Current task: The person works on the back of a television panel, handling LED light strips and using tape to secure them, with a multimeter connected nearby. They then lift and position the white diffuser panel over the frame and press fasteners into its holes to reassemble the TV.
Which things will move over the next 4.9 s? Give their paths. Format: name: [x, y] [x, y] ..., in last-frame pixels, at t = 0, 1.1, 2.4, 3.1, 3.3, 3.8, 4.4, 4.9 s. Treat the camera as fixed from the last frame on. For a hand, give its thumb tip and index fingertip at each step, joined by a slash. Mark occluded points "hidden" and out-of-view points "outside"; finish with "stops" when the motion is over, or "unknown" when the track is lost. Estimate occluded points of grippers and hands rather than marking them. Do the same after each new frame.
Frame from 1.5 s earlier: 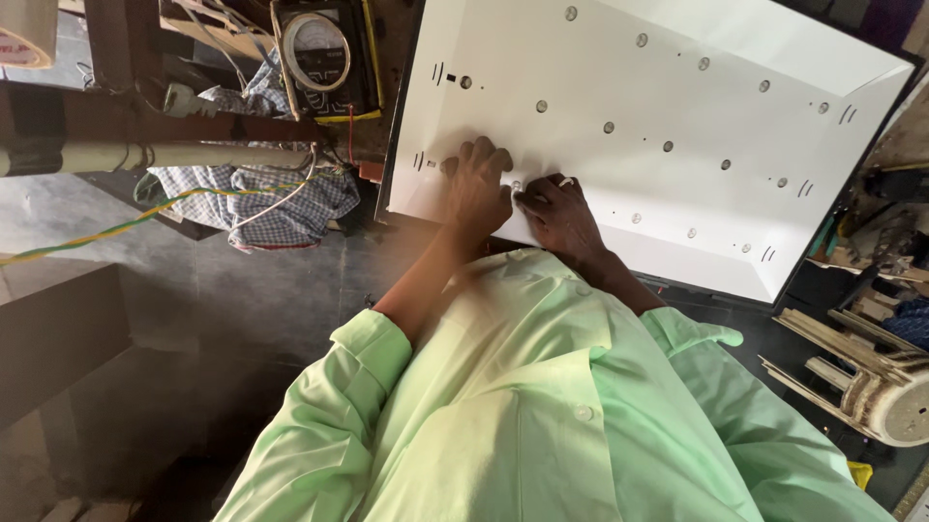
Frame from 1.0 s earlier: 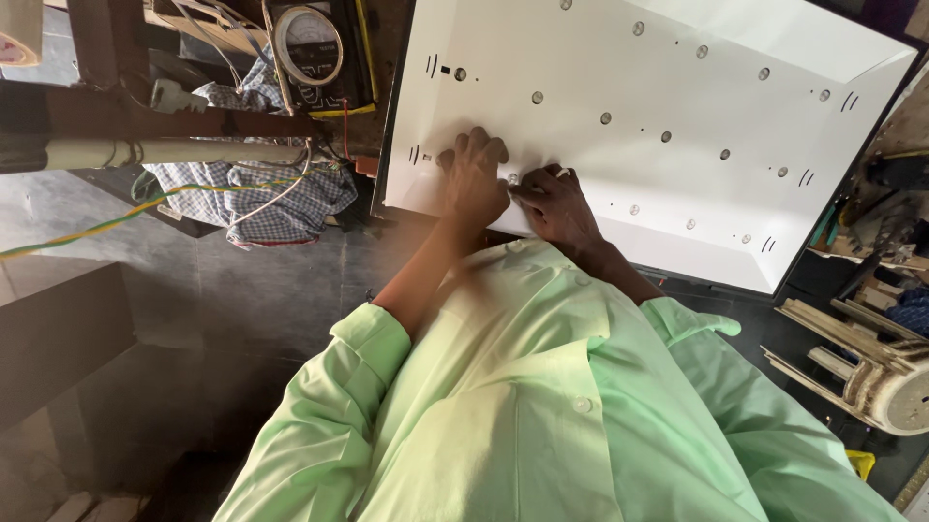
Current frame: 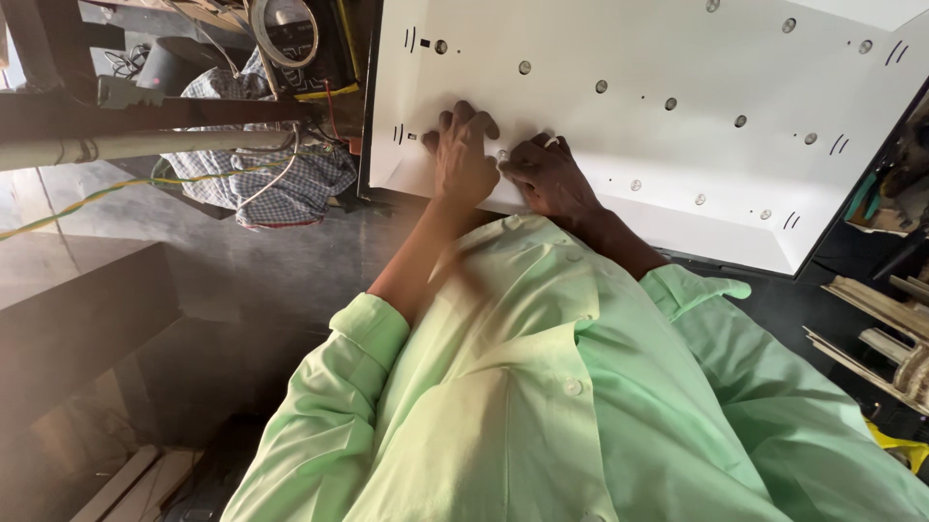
left hand: [490, 166]/[492, 135] [417, 135]/[353, 94] [414, 140]/[349, 77] [417, 141]/[350, 70] [416, 141]/[350, 69] [417, 142]/[350, 72] [418, 143]/[353, 77] [423, 102]/[351, 39]
right hand: [514, 178]/[504, 170] [438, 157]/[423, 137] [441, 167]/[428, 153] [453, 168]/[428, 141] [448, 172]/[428, 142] [448, 168]/[427, 144] [453, 171]/[428, 153] [493, 169]/[477, 133]

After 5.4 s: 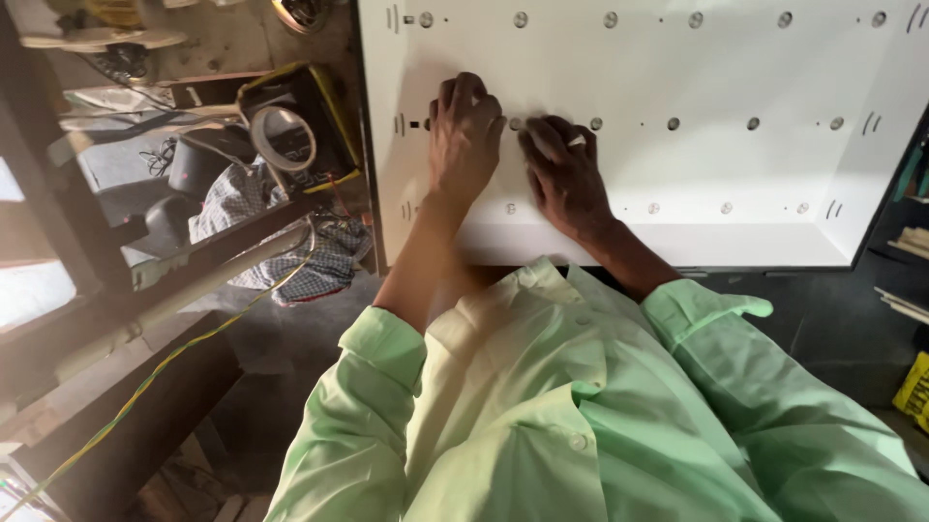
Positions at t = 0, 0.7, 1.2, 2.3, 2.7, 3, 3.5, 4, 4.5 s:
left hand: [498, 121]/[492, 116] [624, 139]/[634, 115] [707, 171]/[736, 124] [761, 178]/[810, 125] [762, 179]/[808, 126] [763, 178]/[811, 124] [766, 181]/[814, 125] [717, 180]/[736, 126] [718, 162]/[733, 99]
right hand: [531, 166]/[522, 134] [669, 157]/[691, 117] [775, 152]/[822, 114] outside outside outside [919, 157]/outside [924, 156]/outside outside

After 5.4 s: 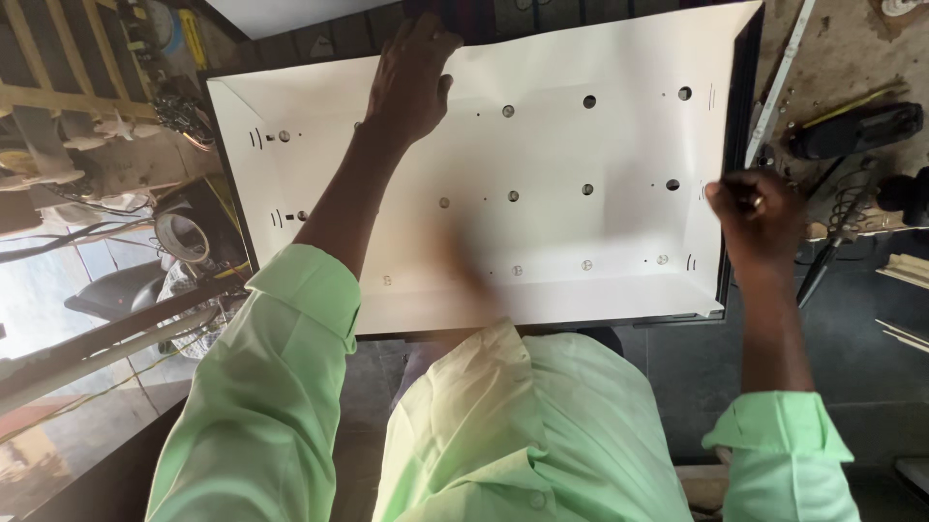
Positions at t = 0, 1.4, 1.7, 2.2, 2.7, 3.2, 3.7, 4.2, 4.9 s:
white perforated reflector sheet: [479, 199] [480, 201] [479, 200] [475, 200] [492, 195] [467, 204] [449, 293] [484, 301] [463, 304]
left hand: [442, 82]/[455, 44] [413, 131]/[417, 101] [406, 122]/[410, 119] [344, 107]/[334, 53] [316, 100]/[301, 77] [286, 126]/[279, 127] [289, 338]/[286, 337] [306, 354]/[306, 353] [312, 367]/[321, 349]
right hand: [706, 190]/[718, 185] [737, 206]/[743, 195] [739, 206]/[754, 192] [753, 216]/[755, 209] unknown

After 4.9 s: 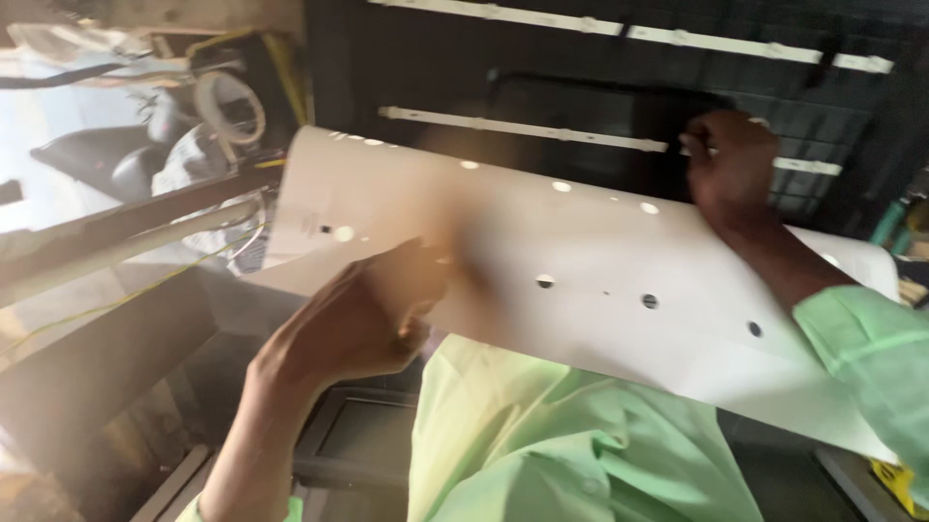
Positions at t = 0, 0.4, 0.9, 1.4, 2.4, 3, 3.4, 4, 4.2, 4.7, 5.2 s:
white perforated reflector sheet: [559, 261] [544, 264] [547, 253] [554, 251] [547, 251] [543, 251] [546, 252] [546, 251] [546, 252] [546, 254] [563, 256]
left hand: [418, 312]/[432, 294] [415, 311]/[424, 296] [410, 323]/[442, 296] [477, 317]/[483, 238] [595, 214]/[598, 161] [608, 199]/[592, 163] [614, 196]/[586, 150] [612, 193]/[584, 156] [618, 192]/[587, 146] [615, 194]/[585, 144] [611, 196]/[598, 154]
right hand: [684, 139]/[694, 142] [689, 136]/[694, 140] [690, 134]/[702, 122] [690, 139]/[700, 120] [692, 145]/[697, 139] [697, 145]/[694, 140] [691, 165]/[694, 157] [683, 168]/[692, 159] [686, 168]/[692, 161] [688, 182]/[696, 174] [688, 183]/[697, 172]

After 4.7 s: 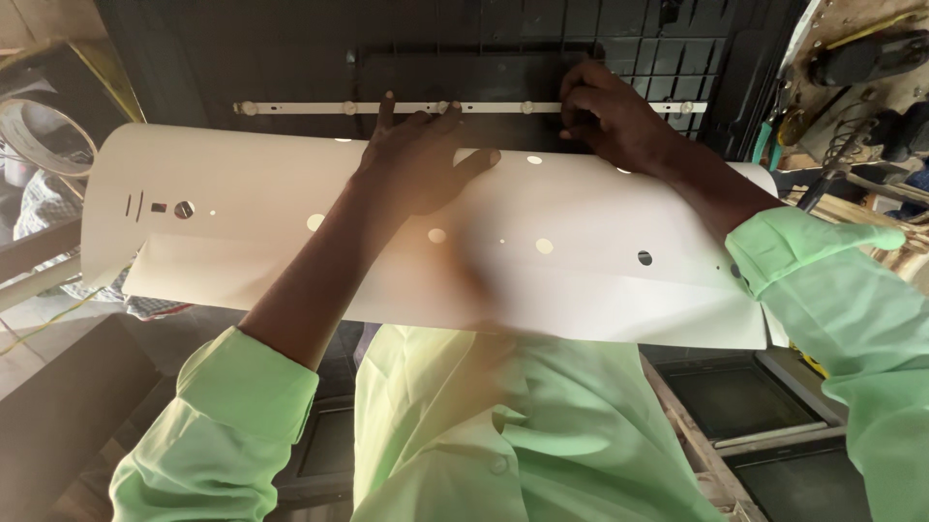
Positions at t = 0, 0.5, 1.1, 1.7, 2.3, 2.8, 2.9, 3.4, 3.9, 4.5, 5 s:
white perforated reflector sheet: [443, 232] [455, 232] [454, 234] [507, 230] [510, 232] [493, 229] [484, 228] [460, 229] [461, 228] [454, 215] [498, 101]
white LED strip: [482, 107] [490, 106] [496, 106] [504, 99] [493, 99] [489, 101] [488, 101] [483, 103] [488, 102] [492, 103] hidden
left hand: [493, 159]/[460, 112] [489, 162]/[473, 120] [489, 160]/[472, 128] [501, 148]/[459, 115] [508, 147]/[463, 126] [502, 149]/[461, 110] [500, 151]/[459, 108] [495, 160]/[457, 103] [490, 161]/[453, 106] [490, 134]/[475, 120] outside
right hand: [569, 134]/[573, 125] [568, 135]/[572, 122] [561, 136]/[572, 126] [574, 127]/[566, 110] [574, 127]/[576, 108] [568, 124]/[567, 104] [566, 122]/[569, 105] [566, 106]/[577, 88] [561, 94]/[578, 76] [566, 70]/[595, 64] outside

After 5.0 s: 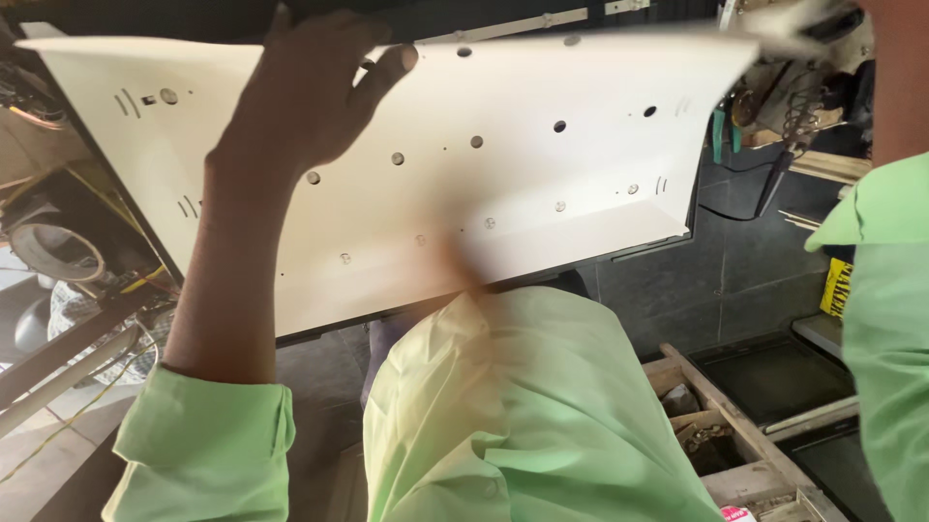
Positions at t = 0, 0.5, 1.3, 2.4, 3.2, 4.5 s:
left hand: [414, 53]/[388, 34] [388, 169]/[386, 135] [440, 160]/[442, 149] [397, 149]/[390, 158] [390, 138]/[375, 143] [204, 179]/[107, 176]
right hand: outside [653, 72]/[662, 69] [631, 105]/[637, 103] [478, 138]/[480, 137] [485, 138]/[488, 133] [418, 155]/[413, 146]

